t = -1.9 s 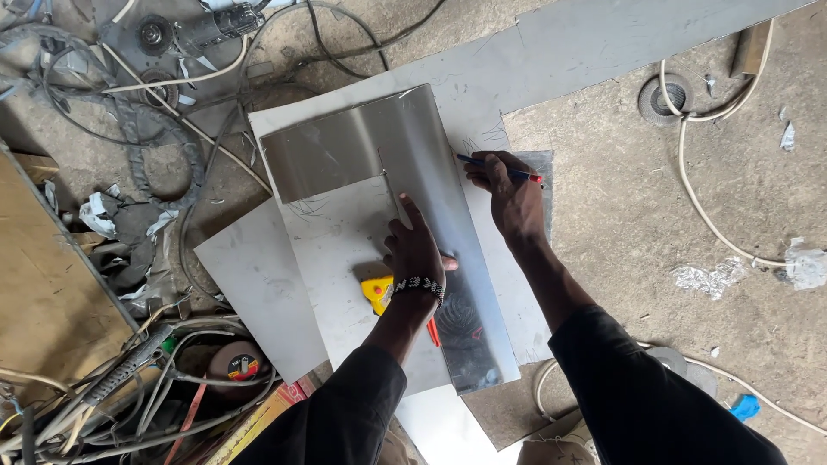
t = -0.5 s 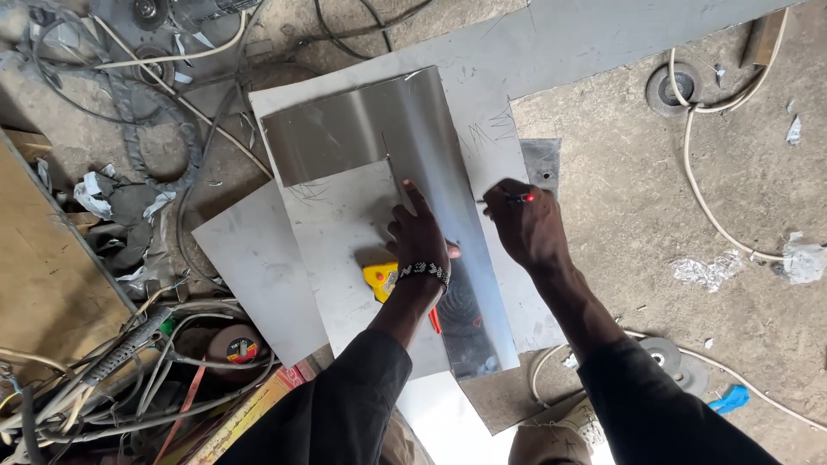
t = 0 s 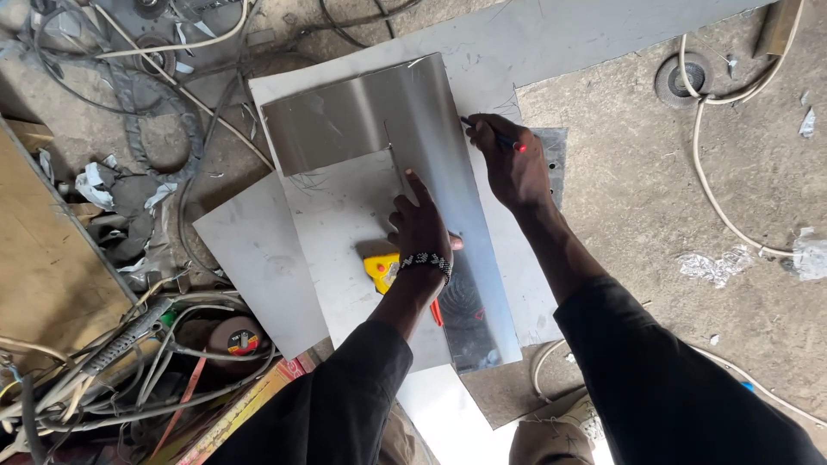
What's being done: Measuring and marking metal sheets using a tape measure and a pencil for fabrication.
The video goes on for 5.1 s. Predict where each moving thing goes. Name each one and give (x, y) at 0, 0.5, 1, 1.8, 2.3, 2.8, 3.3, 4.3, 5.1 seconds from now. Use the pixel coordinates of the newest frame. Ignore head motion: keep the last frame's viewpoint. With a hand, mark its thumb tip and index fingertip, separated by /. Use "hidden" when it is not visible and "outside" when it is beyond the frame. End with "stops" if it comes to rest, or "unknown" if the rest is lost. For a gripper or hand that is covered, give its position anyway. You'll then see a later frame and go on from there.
L-shaped shiny metal sheet: (426, 152) (430, 151) (432, 160) (470, 187) (468, 190) (462, 174) (457, 173) stops
blue pencil with red end: (496, 134) (501, 149) (580, 304) (561, 391) (561, 386) (556, 387) stops
right hand: (483, 121)/(467, 128) (485, 139)/(473, 152) (585, 299)/(562, 293) (548, 363)/(539, 360) (549, 362)/(543, 355) (546, 364)/(538, 355) (540, 362)/(534, 352) stops

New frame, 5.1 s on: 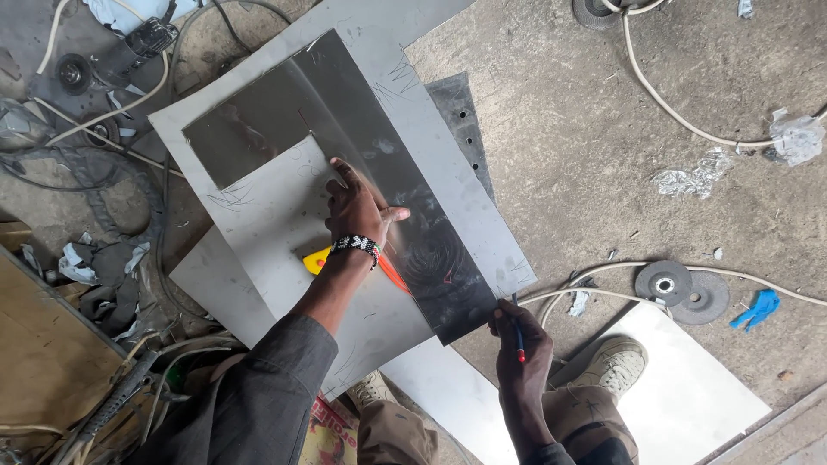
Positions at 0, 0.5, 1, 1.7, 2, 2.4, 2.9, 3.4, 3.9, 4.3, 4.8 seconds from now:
L-shaped shiny metal sheet: (364, 142) (364, 141) (353, 127) (347, 128) (349, 127) (348, 124) (347, 125) (349, 127) (359, 130) stops
blue pencil with red end: (518, 333) (561, 335) (426, 97) (374, 64) (380, 67) (385, 79) (377, 70) (422, 129) (489, 199) (536, 307) (522, 311)
right hand: (499, 311)/(496, 303) (548, 316)/(537, 296) (398, 92)/(404, 99) (357, 56)/(355, 72) (363, 60)/(360, 81) (367, 72)/(369, 98) (359, 57)/(358, 73) (401, 126)/(405, 147) (463, 189)/(457, 201) (519, 295)/(504, 295) (508, 296)/(492, 290)

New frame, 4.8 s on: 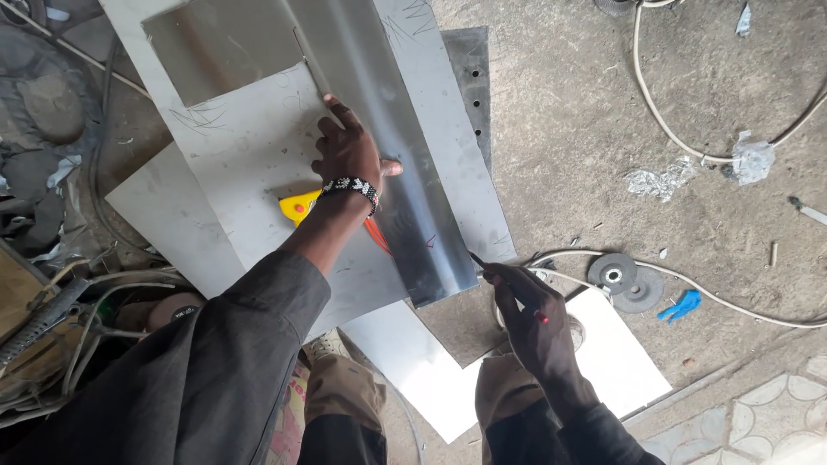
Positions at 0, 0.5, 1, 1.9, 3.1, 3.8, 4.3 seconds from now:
L-shaped shiny metal sheet: (362, 75) (361, 76) (359, 74) (362, 76) (358, 70) (358, 77) (375, 93)
blue pencil with red end: (508, 287) (516, 299) (520, 302) (503, 275) (553, 294) (505, 280) (513, 282)
right hand: (497, 271)/(481, 263) (507, 290)/(491, 284) (505, 288)/(494, 289) (490, 257)/(473, 250) (549, 269)/(513, 282) (470, 281)/(468, 288) (477, 279)/(476, 273)

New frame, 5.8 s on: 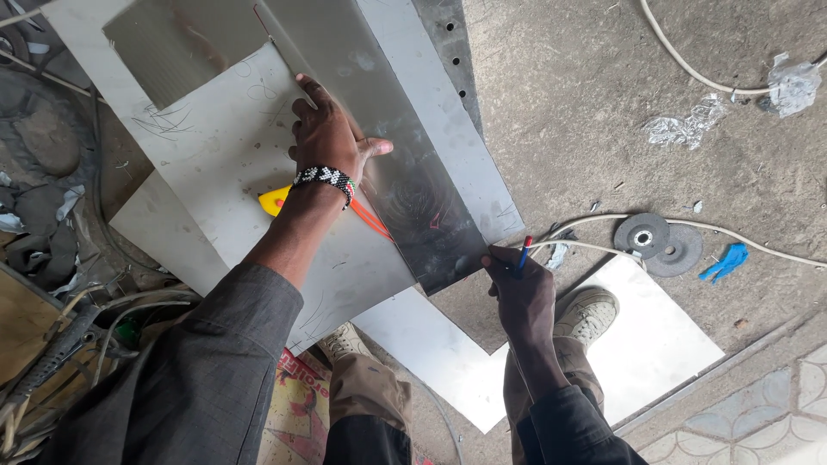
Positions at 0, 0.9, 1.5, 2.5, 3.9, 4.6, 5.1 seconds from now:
L-shaped shiny metal sheet: (340, 65) (342, 67) (344, 70) (327, 46) (325, 46) (333, 51) (333, 54)
blue pencil with red end: (523, 256) (521, 256) (520, 258) (520, 256) (518, 259) (575, 273) (531, 270)
right hand: (485, 258)/(486, 251) (486, 257)/(486, 251) (486, 257)/(486, 251) (485, 259)/(483, 256) (482, 260)/(484, 252) (584, 252)/(540, 264) (518, 250)/(503, 258)

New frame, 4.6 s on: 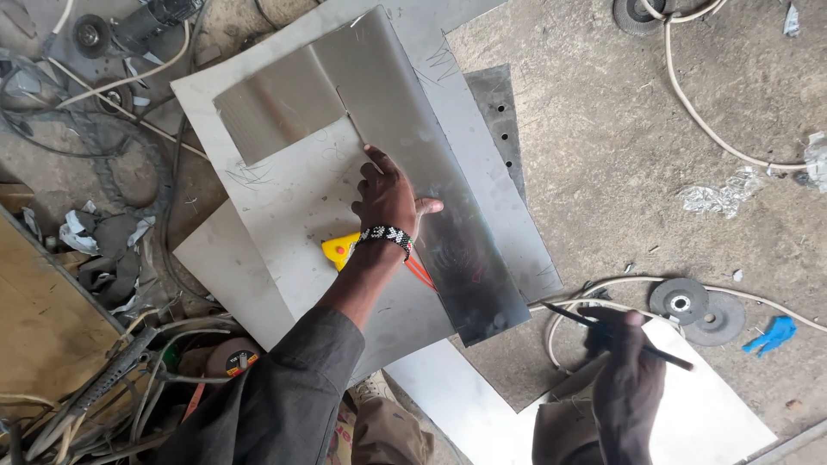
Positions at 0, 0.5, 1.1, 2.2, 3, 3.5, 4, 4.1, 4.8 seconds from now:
blue pencil with red end: (618, 336) (575, 330) (578, 338) (524, 244) (434, 62) (428, 64) (471, 139) (475, 148) (523, 234)
right hand: (628, 316)/(582, 323) (562, 309)/(547, 315) (569, 318)/(554, 333) (509, 224)/(495, 226) (421, 58)/(413, 58) (414, 68)/(405, 77) (461, 136)/(447, 146) (466, 146)/(451, 157) (515, 230)/(496, 234)

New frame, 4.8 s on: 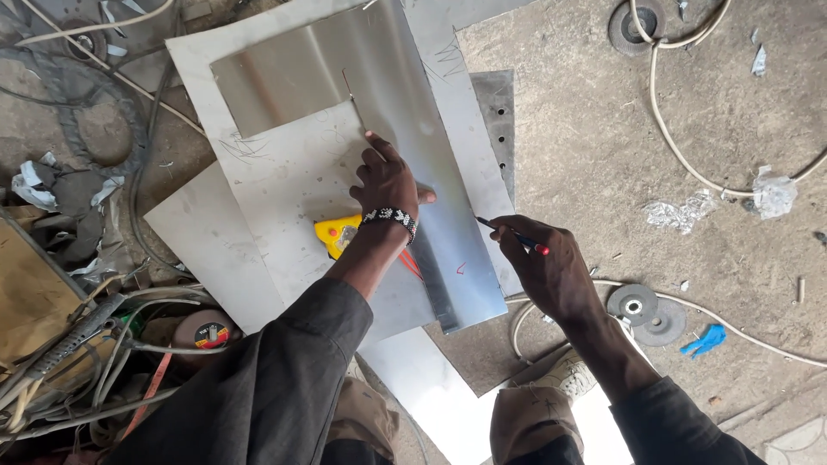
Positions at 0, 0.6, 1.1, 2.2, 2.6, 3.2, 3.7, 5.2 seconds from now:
L-shaped shiny metal sheet: (398, 106) (400, 106) (399, 101) (367, 86) (247, 215) (156, 424) (194, 463) (354, 292)
blue pencil with red end: (513, 235) (523, 258) (490, 173) (672, 410) (790, 415) (809, 235) (521, 145) (287, 75)
left hand: (434, 197)/(371, 136) (434, 197)/(371, 135) (435, 197)/(371, 134) (365, 168)/(335, 173) (310, 289)/(282, 291) (263, 402)/(243, 385) (246, 411)/(223, 419) (359, 247)/(374, 253)
right hand: (507, 231)/(488, 233) (511, 250)/(495, 248) (475, 164)/(461, 154) (657, 378)/(633, 367) (766, 405)/(723, 392) (757, 244)/(689, 249) (497, 169)/(489, 171) (312, 116)/(279, 96)

